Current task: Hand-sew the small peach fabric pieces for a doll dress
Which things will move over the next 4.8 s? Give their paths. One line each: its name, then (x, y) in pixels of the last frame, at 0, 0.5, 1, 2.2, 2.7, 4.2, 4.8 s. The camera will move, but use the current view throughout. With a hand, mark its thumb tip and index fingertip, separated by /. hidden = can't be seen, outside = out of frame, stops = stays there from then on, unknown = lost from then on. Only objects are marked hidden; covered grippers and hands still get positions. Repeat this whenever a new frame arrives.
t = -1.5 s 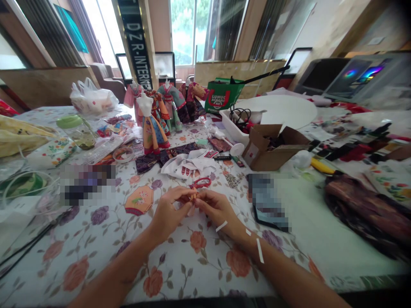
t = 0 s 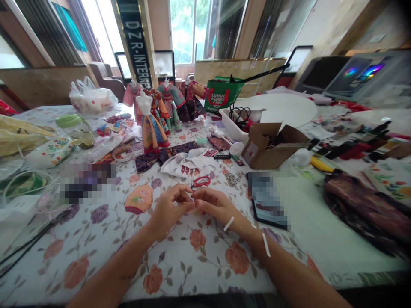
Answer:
small peach fabric piece: (195, 207) (200, 220) (195, 215) (197, 207) stops
left hand: (195, 202)/(191, 194) (199, 212)/(193, 206) (197, 210)/(192, 204) (195, 203)/(196, 206) (194, 203)/(195, 206) stops
right hand: (195, 203)/(193, 202) (197, 214)/(195, 212) (195, 209)/(195, 211) (199, 201)/(199, 204) (199, 202)/(199, 206) (198, 199)/(196, 204) (198, 199)/(197, 204)

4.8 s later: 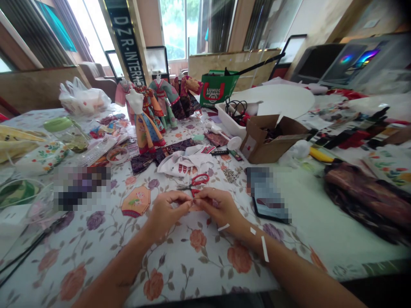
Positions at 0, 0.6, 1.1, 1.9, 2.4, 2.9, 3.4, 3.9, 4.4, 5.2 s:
small peach fabric piece: (194, 205) (192, 202) (193, 202) (191, 191) (184, 191) (186, 191) (188, 195) (181, 186) (194, 186) (197, 196)
sewing needle with thread: hidden (194, 196) (194, 197) (220, 168) (266, 134) (282, 116) hidden hidden hidden hidden
left hand: (191, 201)/(192, 205) (190, 197)/(192, 199) (192, 200)/(195, 200) (184, 190)/(185, 189) (179, 185)/(179, 185) (181, 186)/(181, 186) (182, 190)/(183, 189) (175, 183)/(173, 182) (186, 193)/(180, 192) (183, 193)/(180, 187)
right hand: (196, 199)/(195, 204) (200, 197)/(194, 197) (199, 198)/(193, 201) (221, 173)/(217, 177) (273, 133)/(268, 134) (282, 117)/(278, 118) (200, 185)/(193, 183) (198, 185)/(195, 191) (199, 186)/(192, 186) (197, 191)/(194, 191)

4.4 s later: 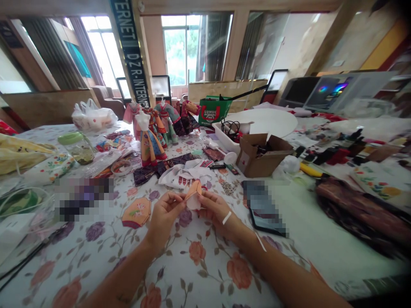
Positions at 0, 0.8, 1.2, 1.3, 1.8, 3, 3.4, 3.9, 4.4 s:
small peach fabric piece: (193, 195) (196, 206) (195, 209) (195, 209) (186, 206) (185, 206) (187, 203) (189, 209) (189, 208)
left hand: (185, 201)/(180, 201) (183, 202)/(180, 196) (190, 208)/(184, 198) (189, 207)/(183, 198) (184, 201)/(180, 197) (184, 204)/(182, 199) (185, 200)/(183, 195) (188, 207)/(181, 199) (188, 207)/(187, 205)
right hand: (198, 195)/(191, 196) (196, 201)/(193, 201) (193, 203)/(191, 202) (193, 204)/(190, 203) (192, 205)/(189, 202) (191, 211)/(188, 210) (193, 206)/(190, 209) (193, 209)/(190, 209) (195, 207)/(191, 206)

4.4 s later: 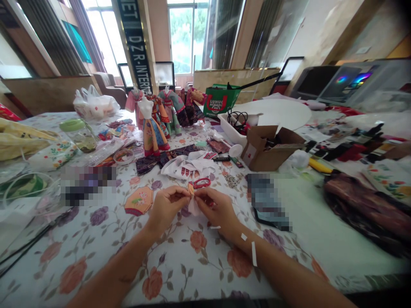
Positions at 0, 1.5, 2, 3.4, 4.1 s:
small peach fabric piece: (192, 198) (191, 207) (192, 204) (190, 209) (189, 206)
left hand: (191, 198)/(190, 196) (191, 202)/(188, 195) (191, 204)/(189, 196) (188, 205)/(192, 198) (188, 207)/(189, 196)
right hand: (199, 198)/(194, 197) (194, 202)/(194, 206) (198, 200)/(195, 202) (195, 205)/(187, 203) (194, 205)/(186, 202)

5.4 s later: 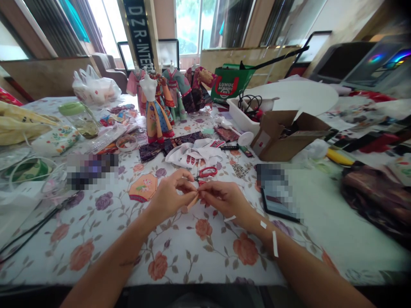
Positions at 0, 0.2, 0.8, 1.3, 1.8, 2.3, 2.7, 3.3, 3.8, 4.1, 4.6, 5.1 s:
small peach fabric piece: (194, 199) (194, 199) (197, 190) (199, 178) (199, 177) (196, 177) (197, 179) (199, 179) (199, 179) (201, 183) (199, 186) (200, 186)
left hand: (195, 193)/(192, 182) (196, 193)/(193, 183) (197, 188)/(192, 182) (193, 180)/(190, 178) (187, 172)/(193, 176) (190, 175)/(198, 176) (190, 176)/(199, 176) (191, 178)/(196, 177) (192, 178)/(198, 177) (194, 181)/(200, 180) (197, 184)/(202, 183) (199, 186)/(203, 185)
right hand: (202, 192)/(197, 194) (203, 193)/(198, 195) (206, 187)/(201, 187) (213, 178)/(208, 178) (214, 179)/(209, 176) (212, 182)/(206, 180) (211, 182)/(206, 179) (211, 179)/(208, 178) (209, 183)/(209, 176) (207, 186)/(205, 181) (205, 188)/(202, 188) (207, 190)/(205, 192)

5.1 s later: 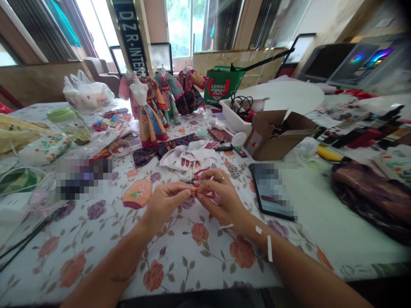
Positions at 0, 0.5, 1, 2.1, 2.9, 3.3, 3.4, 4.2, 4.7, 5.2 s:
left hand: (193, 190)/(197, 189) (193, 191)/(197, 191) (192, 192)/(197, 192) (193, 191)/(198, 191) (189, 183)/(194, 184) (186, 180)/(188, 179) (185, 179)/(188, 179) (187, 180)/(191, 179) (192, 188)/(197, 185) (189, 185)/(196, 184)
right hand: (200, 193)/(199, 196) (200, 194)/(199, 196) (199, 194)/(199, 197) (199, 194)/(201, 198) (205, 188)/(203, 187) (200, 187)/(198, 176) (199, 186)/(196, 176) (201, 183)/(198, 182) (201, 188)/(196, 188) (200, 189)/(196, 189)

